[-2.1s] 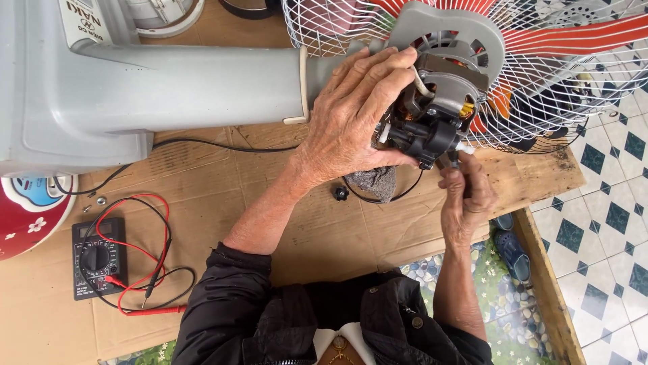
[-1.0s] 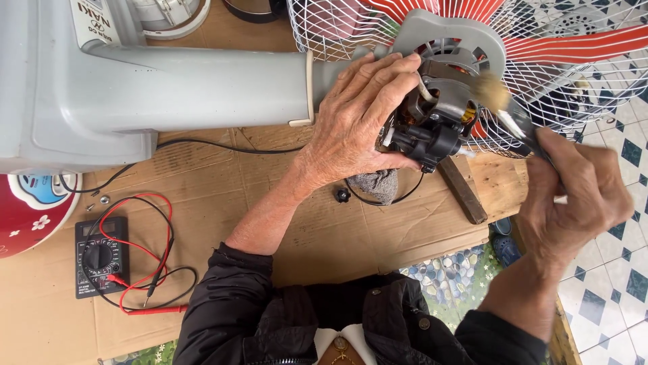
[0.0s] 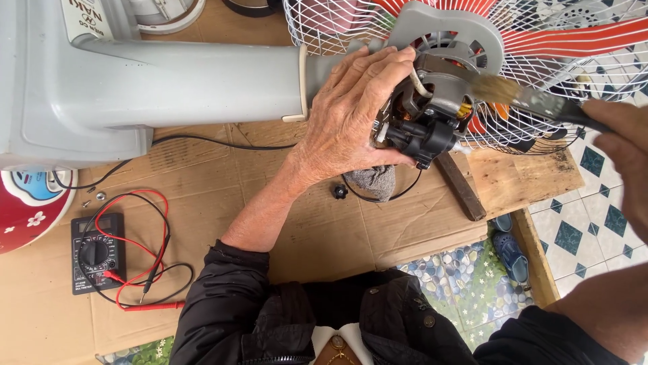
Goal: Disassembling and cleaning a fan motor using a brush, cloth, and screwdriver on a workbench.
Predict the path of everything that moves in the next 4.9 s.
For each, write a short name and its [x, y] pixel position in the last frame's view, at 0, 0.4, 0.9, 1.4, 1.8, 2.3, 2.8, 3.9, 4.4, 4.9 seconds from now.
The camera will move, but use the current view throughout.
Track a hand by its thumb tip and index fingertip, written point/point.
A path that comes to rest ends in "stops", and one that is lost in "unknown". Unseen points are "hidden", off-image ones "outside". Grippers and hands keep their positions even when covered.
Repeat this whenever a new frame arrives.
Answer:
grey table fan with red and white grille: [443, 90] [443, 91] [445, 78] [443, 62] [443, 62] [434, 82] [428, 102] [422, 109] [420, 103] [422, 83]
small paintbrush with black handle: [542, 103] [530, 126] [450, 177] [424, 174] [410, 178] stops
left hand: [430, 162]/[407, 64] [430, 163]/[406, 65] [433, 162]/[415, 59] [432, 147]/[418, 42] [415, 153]/[412, 40] [412, 166]/[406, 59] [396, 183]/[399, 77] [391, 175]/[394, 87] [395, 173]/[391, 77] [399, 158]/[392, 62]
right hand: [604, 136]/[586, 105] [570, 160]/[564, 134] [471, 192]/[468, 182] [435, 181]/[441, 172] [462, 143]/[477, 127] [452, 138]/[464, 119] [445, 152]/[451, 136] [435, 162]/[447, 145] [437, 156]/[451, 136] [441, 143]/[447, 116]

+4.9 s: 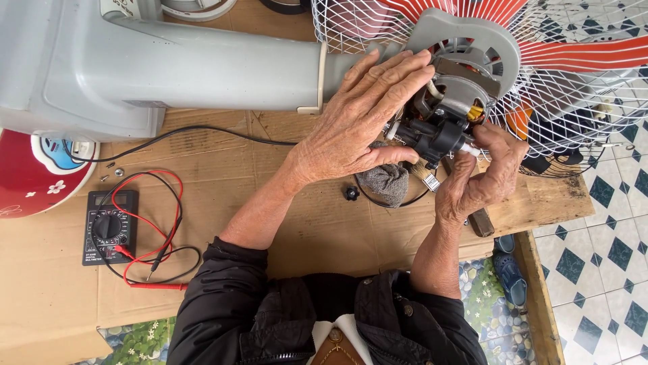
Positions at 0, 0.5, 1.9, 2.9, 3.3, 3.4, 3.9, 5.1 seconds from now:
grey table fan with red and white grille: [459, 93] [457, 98] [456, 109] stops
grey cloth: [385, 182] [385, 182] [385, 182] [385, 182] [385, 182] [385, 182] [385, 182] [548, 137]
left hand: [425, 165]/[431, 71] [422, 167]/[430, 76] [414, 171]/[426, 85] [417, 170]/[427, 85] [418, 171]/[427, 82] stops
right hand: [471, 154]/[478, 129] [468, 159]/[479, 136] [460, 165]/[475, 143] [463, 166]/[478, 143] [461, 164]/[482, 143] [460, 166]/[482, 146] [354, 208]/[356, 199] [600, 130]/[621, 108]

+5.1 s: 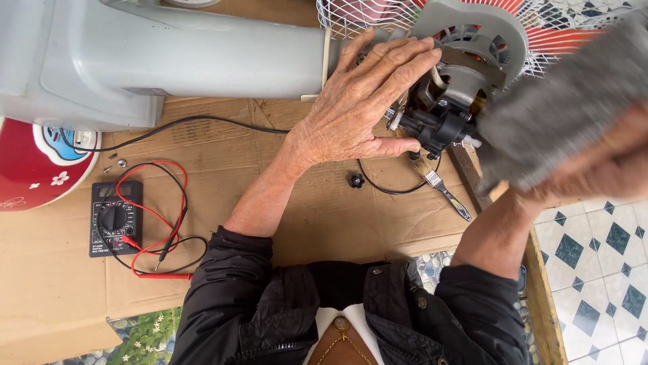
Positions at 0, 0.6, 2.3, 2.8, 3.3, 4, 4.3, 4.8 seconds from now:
grey table fan with red and white grille: [462, 83] [464, 81] [449, 75] [448, 72] [450, 72] [458, 63] stops
grey cloth: [562, 106] [537, 81] [454, 88] [436, 86] [415, 71] [414, 64] [407, 71] [428, 73]
left hand: [432, 149]/[435, 55] [435, 147]/[433, 51] [360, 102]/[358, 23] [358, 99]/[340, 17] [340, 87]/[329, 5] [341, 76]/[332, 3] [349, 83]/[340, 2] [346, 79]/[342, 5]
right hand: [611, 102]/[633, 78] [562, 27]/[554, 26] [394, 36]/[391, 23] [374, 58]/[357, 34] [388, 5]/outside [398, 24]/[369, 17] [411, 25]/[400, 22] [438, 20]/[421, 26]

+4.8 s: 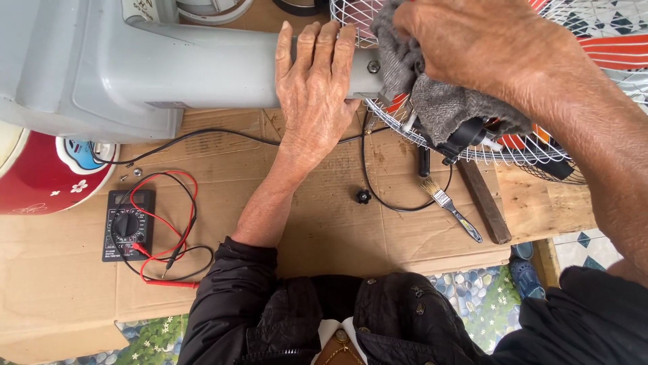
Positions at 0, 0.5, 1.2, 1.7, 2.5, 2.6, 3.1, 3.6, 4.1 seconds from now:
grey cloth: [435, 96] [557, 117] [378, 162] [377, 152] [370, 160] [369, 161] [437, 204] [336, 216] [330, 223]
left hand: [353, 98]/[349, 30] [355, 98]/[350, 27] [344, 93]/[351, 30] [344, 93]/[350, 31] [341, 98]/[348, 34] [342, 97]/[351, 34] [363, 107]/[353, 38] [365, 102]/[357, 37] [361, 102]/[356, 41]
right hand: [446, 45]/[429, 50] [564, 180]/[552, 164] [408, 151]/[399, 144] [399, 156]/[390, 152] [395, 141]/[390, 146] [386, 137]/[380, 134] [452, 210]/[448, 198] [349, 208]/[345, 219] [363, 181]/[355, 169]

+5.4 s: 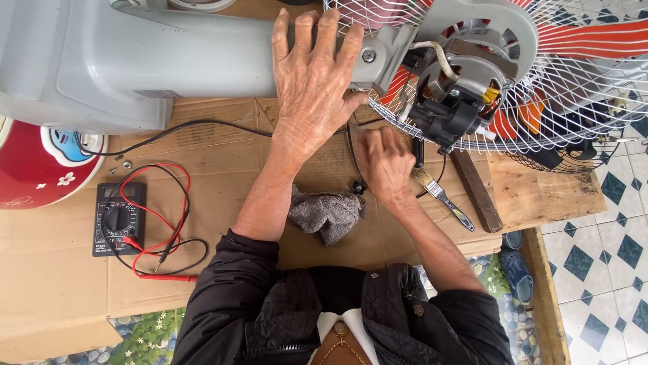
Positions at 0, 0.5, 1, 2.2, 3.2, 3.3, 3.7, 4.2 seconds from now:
grey table fan with red and white grille: [472, 74] [470, 82] [466, 85] [460, 91] stops
clear-handled screwdriver: hidden [438, 177] [591, 214] [565, 166] [574, 159] [577, 154] [577, 155] [561, 163]
left hand: [364, 98]/[356, 26] [408, 142]/[384, 36] [393, 138]/[387, 44] [385, 114]/[361, 51] [378, 118]/[362, 53] [376, 118]/[363, 53] [376, 115]/[363, 55] [381, 119]/[360, 56]
right hand: [366, 134]/[369, 140] [460, 178]/[460, 177] [637, 271]/outside [609, 194]/[613, 185] [620, 178]/[634, 168] [630, 172]/[633, 160] [627, 174]/outside [588, 191]/[638, 173]

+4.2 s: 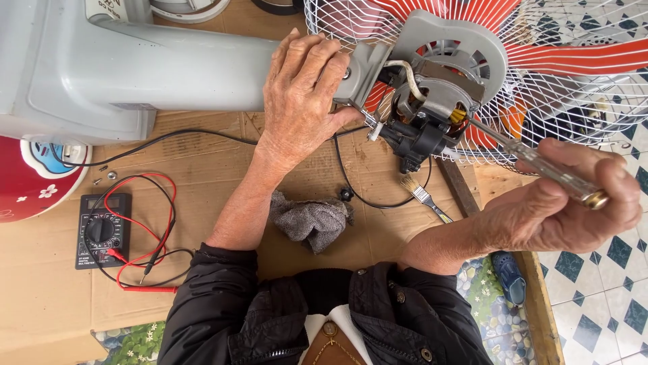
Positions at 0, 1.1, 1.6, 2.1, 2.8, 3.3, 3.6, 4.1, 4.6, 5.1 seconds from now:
clear-handled screwdriver: [537, 162] [513, 168] [476, 177] [469, 172] [475, 172] [468, 170] [459, 169] [455, 168] [455, 166] [465, 177]
left hand: [367, 123]/[344, 61] [364, 119]/[344, 60] [365, 119]/[346, 59] [367, 120]/[347, 59] [365, 120]/[342, 38] [367, 122]/[344, 50] [367, 121]/[348, 61] [372, 110]/[343, 67] [366, 103]/[345, 65] [369, 105]/[345, 66]
right hand: [563, 188]/[608, 170] [524, 199]/[563, 195] [456, 215]/[480, 217] [448, 217]/[472, 219] [452, 222]/[483, 221] [449, 229]/[458, 215] [441, 244]/[441, 216] [432, 244]/[434, 216] [436, 239]/[430, 211] [448, 236]/[453, 227]

